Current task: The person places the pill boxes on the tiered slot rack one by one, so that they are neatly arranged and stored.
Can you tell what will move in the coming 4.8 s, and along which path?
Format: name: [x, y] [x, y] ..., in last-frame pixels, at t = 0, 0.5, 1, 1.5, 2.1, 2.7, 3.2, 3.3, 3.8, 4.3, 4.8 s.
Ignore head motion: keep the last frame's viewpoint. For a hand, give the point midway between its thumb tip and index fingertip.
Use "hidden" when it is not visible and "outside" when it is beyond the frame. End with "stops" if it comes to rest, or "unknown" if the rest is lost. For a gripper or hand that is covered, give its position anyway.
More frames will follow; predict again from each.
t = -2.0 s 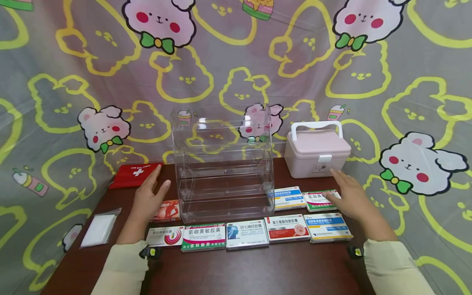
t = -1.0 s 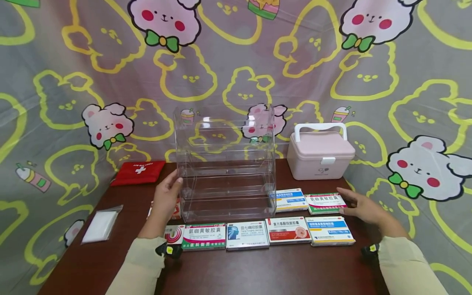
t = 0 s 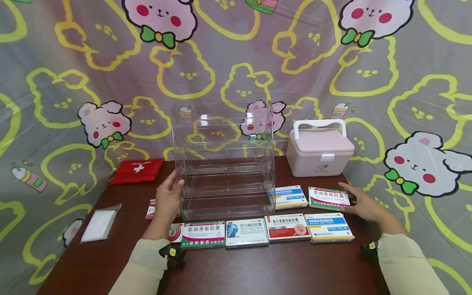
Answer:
white, green and magenta pill box: [329, 199] [338, 194] [339, 187] [320, 151] [266, 110] [232, 102] [218, 110] [214, 111] [200, 113] stops
right hand: [340, 196] [352, 194] [356, 190] [343, 151] [291, 107] [250, 92] [235, 97] [232, 98] [218, 102] [222, 100] [263, 136]

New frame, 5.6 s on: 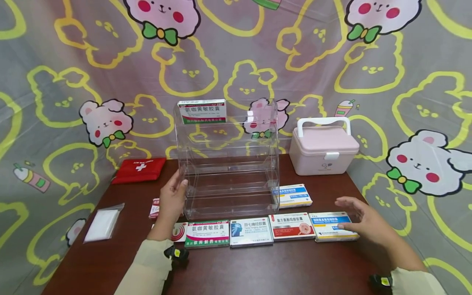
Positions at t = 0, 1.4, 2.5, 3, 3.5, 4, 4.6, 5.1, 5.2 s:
white, blue and yellow pill box: [333, 226] [343, 224] [346, 206] [312, 145] [273, 90] [259, 80] [252, 97] [251, 106] [251, 106]
right hand: [335, 212] [352, 218] [362, 202] [331, 143] [293, 91] [279, 81] [271, 90] [267, 95] [267, 96]

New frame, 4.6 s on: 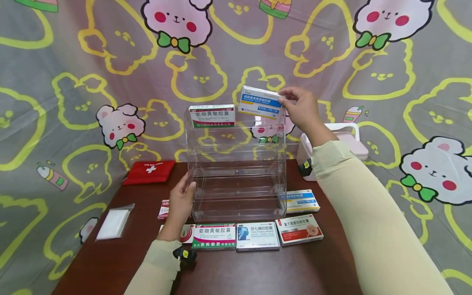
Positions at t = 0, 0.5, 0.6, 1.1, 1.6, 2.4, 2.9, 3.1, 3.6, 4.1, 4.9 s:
white, blue and yellow pill box: [261, 102] [259, 111] stops
white, blue and yellow pill box: [300, 201] [300, 201] [300, 201] [300, 201] [300, 201] [300, 201] [300, 200] [299, 199] [306, 197] [314, 196] [325, 181]
right hand: [279, 95] [275, 100] [275, 101] [276, 102] [279, 99] [309, 186] [310, 197] [307, 197] [315, 195] [326, 194] [344, 181]

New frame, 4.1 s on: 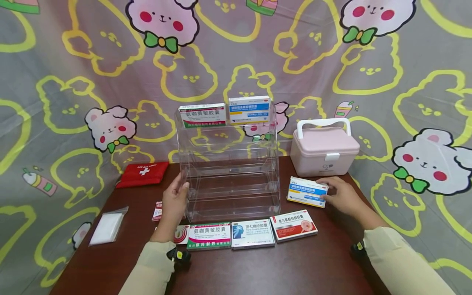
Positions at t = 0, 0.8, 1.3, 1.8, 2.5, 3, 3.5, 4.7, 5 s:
white, blue and yellow pill box: [308, 193] [318, 177] [284, 141] [242, 125] [219, 134] [206, 136] stops
right hand: [320, 190] [336, 176] [307, 138] [259, 117] [231, 124] [219, 126] [219, 128] [296, 214] [304, 222]

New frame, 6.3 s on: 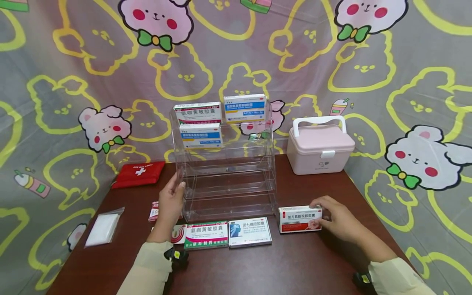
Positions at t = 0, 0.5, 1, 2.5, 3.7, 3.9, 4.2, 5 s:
red and white pill box: [300, 220] [300, 213] [283, 175] [244, 127] [242, 134] stops
right hand: [313, 216] [317, 209] [304, 171] [259, 118] [257, 128] [256, 135] [256, 173] [267, 230]

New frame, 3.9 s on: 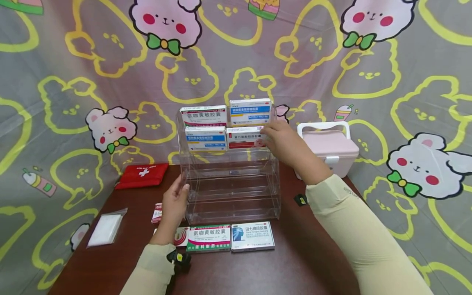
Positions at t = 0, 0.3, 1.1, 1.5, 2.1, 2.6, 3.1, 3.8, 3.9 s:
white pill box with blue head picture: [252, 236] [252, 236] [252, 236] [252, 236] [257, 239] [264, 235] [259, 218] [229, 155] [226, 156]
right hand: [261, 138] [261, 176] [270, 234] [266, 236] [268, 236] [277, 231] [276, 214] [246, 153] [241, 152]

